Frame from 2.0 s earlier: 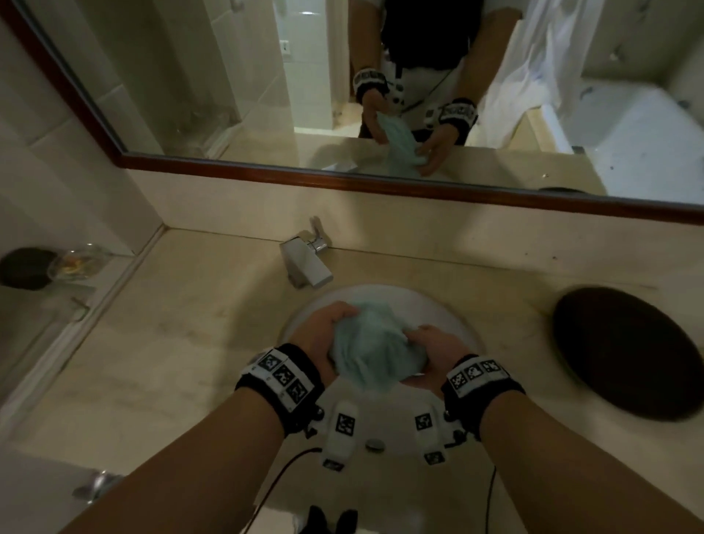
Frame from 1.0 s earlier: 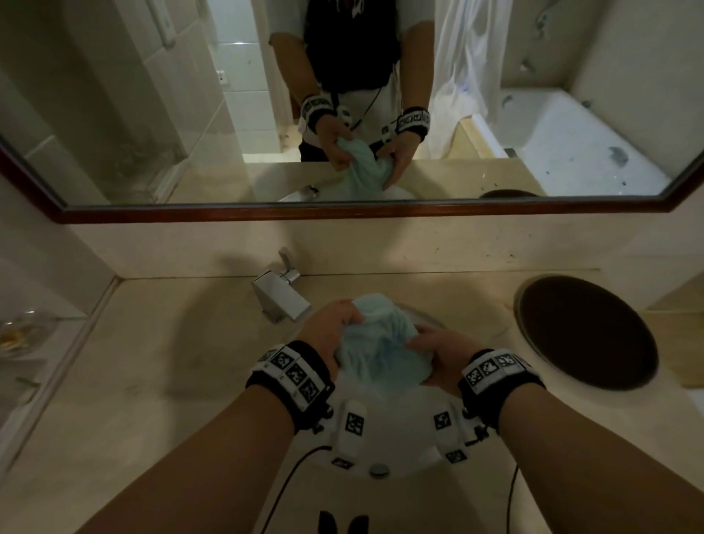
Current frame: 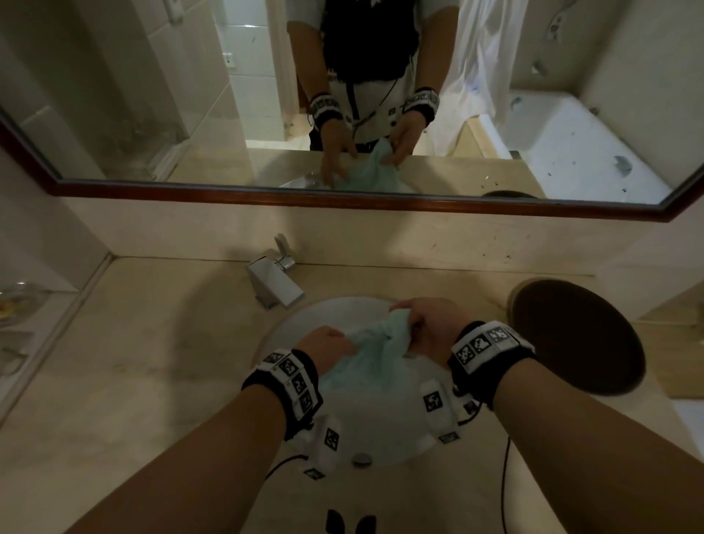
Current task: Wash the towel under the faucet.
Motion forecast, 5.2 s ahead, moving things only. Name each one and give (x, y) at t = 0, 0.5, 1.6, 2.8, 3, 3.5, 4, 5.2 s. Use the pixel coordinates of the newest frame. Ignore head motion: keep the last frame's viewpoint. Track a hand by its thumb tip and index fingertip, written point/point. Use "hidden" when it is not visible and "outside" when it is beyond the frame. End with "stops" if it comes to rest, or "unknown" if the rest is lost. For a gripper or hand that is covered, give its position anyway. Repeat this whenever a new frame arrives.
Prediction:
light green towel with blue band: (375, 355) (382, 393) (394, 174) (367, 228) (344, 228) (328, 362) (328, 362) (309, 347)
left hand: (358, 345)/(355, 343) (378, 367)/(374, 358) (402, 276)/(371, 248) (310, 363)/(303, 347) (309, 348)/(304, 341) (278, 347)/(280, 349) (282, 334)/(284, 338) unknown
right hand: (407, 324)/(389, 316) (392, 366)/(396, 341) outside (394, 35)/(396, 37) (375, 61)/(373, 53) (349, 327)/(342, 320) (294, 283)/(281, 258) (299, 327)/(301, 332)

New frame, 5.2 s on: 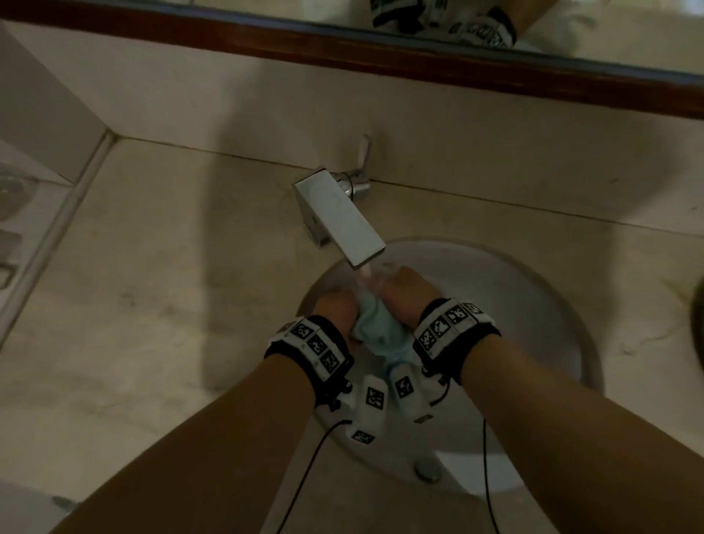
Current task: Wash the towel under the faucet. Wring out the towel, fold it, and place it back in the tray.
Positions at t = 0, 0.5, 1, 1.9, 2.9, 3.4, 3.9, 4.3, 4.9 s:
light green towel with blue band: (381, 327) (398, 341) (401, 345) (404, 333) hidden hidden hidden hidden hidden
right hand: (363, 280)/(363, 284) (391, 293)/(393, 294) (382, 192)/(379, 186) (430, 355)/(442, 348) unknown

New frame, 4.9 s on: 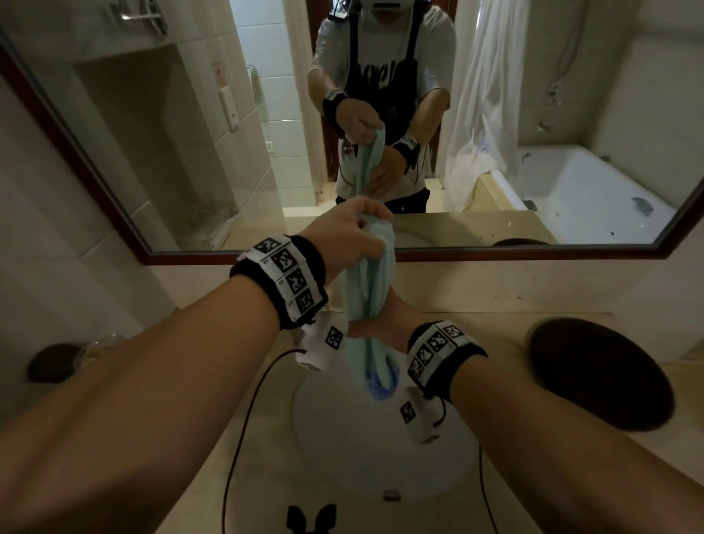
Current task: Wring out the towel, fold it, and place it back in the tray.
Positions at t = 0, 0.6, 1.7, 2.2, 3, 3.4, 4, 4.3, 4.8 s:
light green towel with blue band: (370, 292) (369, 300) (386, 277) (399, 302) (403, 275) (398, 316) (383, 355) (380, 371) (375, 382)
left hand: (390, 254)/(397, 218) (349, 231)/(354, 232) (380, 230)/(385, 241) (404, 256)/(399, 245) (382, 183)/(411, 213) (386, 311)/(387, 288) (370, 338)/(362, 345) (360, 379)/(355, 380) (337, 416)/(339, 399)
right hand: (336, 333)/(360, 277) (371, 354)/(376, 346) (410, 338)/(412, 335) (414, 356)/(416, 339) (399, 336)/(403, 331) (415, 334)/(418, 331) (412, 352)/(415, 350) (409, 366)/(400, 352) (403, 367)/(402, 368)

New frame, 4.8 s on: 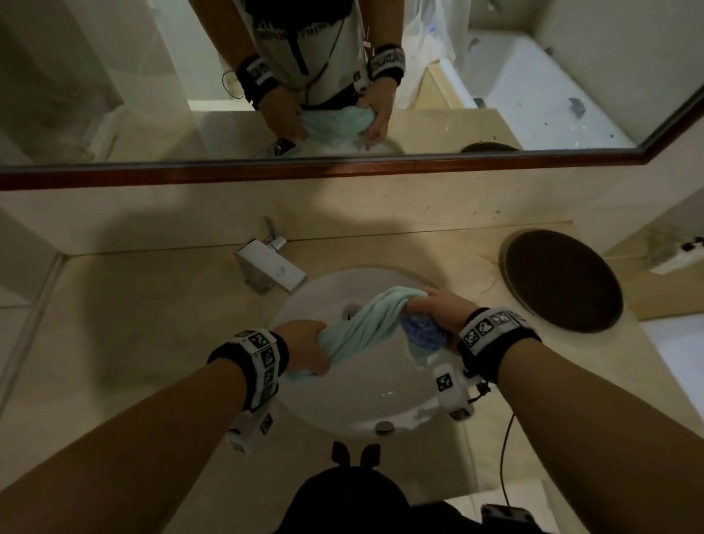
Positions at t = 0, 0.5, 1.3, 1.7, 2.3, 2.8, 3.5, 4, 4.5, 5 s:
light green towel with blue band: (365, 325) (373, 309) (368, 301) (357, 301) (355, 310) (379, 303) (372, 307) (389, 314) (379, 291) (367, 291)
left hand: (326, 370)/(322, 348) (336, 339)/(331, 320) (336, 319)/(331, 313) (323, 309)/(316, 307) (323, 321)/(315, 317) (370, 316)/(360, 316) (361, 317)/(356, 302) (361, 290)/(379, 266) (369, 291)/(356, 286) (385, 271)/(385, 291)
right hand: (399, 305)/(393, 304) (393, 307)/(410, 316) (389, 306)/(393, 317) (387, 296)/(378, 305) (383, 289)/(387, 302) (395, 292)/(402, 268) (371, 316)/(368, 301) (370, 318)/(362, 302) (369, 302)/(379, 274) (362, 317)/(389, 253)

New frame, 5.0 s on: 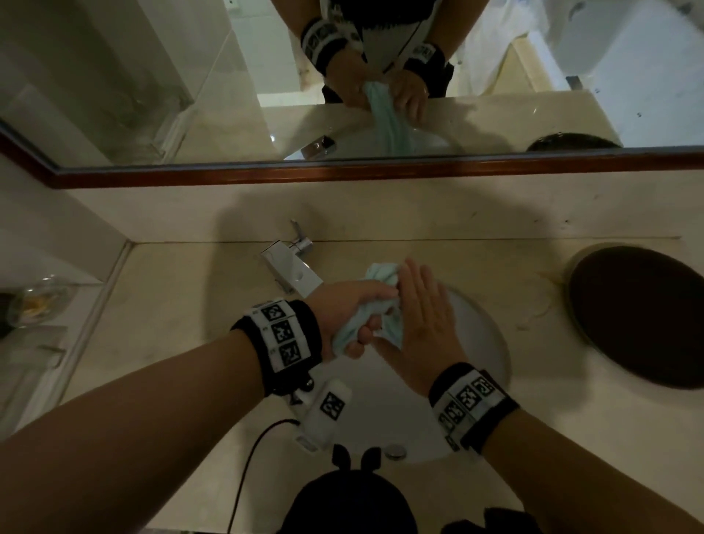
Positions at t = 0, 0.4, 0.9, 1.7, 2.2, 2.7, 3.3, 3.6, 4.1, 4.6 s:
light green towel with blue band: (376, 310) (385, 314) (393, 328) (395, 307) (380, 333) (382, 334) (413, 363) (408, 329) (378, 328) (376, 339)
left hand: (396, 291)/(396, 312) (384, 353)/(365, 349) (360, 306)/(376, 283) (393, 317)/(378, 309) (407, 318)/(411, 341) (360, 337)/(361, 327) (382, 331)/(408, 303) (403, 325)/(392, 311) (388, 302)/(398, 327) (365, 365)/(359, 359)
right hand: (372, 336)/(406, 269) (385, 317)/(378, 283) (377, 330)/(381, 321) (400, 315)/(412, 286) (382, 333)/(411, 274) (381, 347)/(389, 343) (386, 362)/(382, 346) (398, 342)/(398, 301) (383, 354)/(413, 290) (379, 342)/(377, 326)

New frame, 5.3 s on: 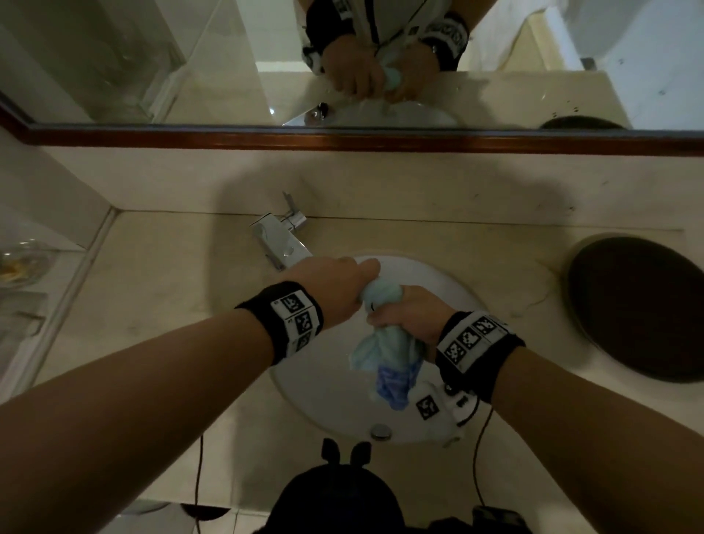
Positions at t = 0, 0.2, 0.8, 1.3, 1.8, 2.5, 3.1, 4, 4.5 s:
light green towel with blue band: (389, 336) (396, 337) (392, 331) (396, 297) (375, 335) (379, 296) (375, 276) (369, 275) (385, 259)
left hand: (361, 290)/(366, 273) (358, 298)/(381, 272) (380, 312)/(377, 283) (384, 300)/(374, 321) (408, 317)/(401, 337) (363, 296)/(371, 276) (348, 294)/(359, 260) (399, 266)/(412, 258) (394, 300)/(396, 271)
right hand: (369, 324)/(367, 314) (375, 328)/(371, 303) (391, 308)/(392, 289) (430, 324)/(440, 269) (398, 296)/(378, 260) (390, 315)/(401, 321) (387, 279)/(400, 236) (412, 228)/(402, 206) (406, 254)/(385, 225)

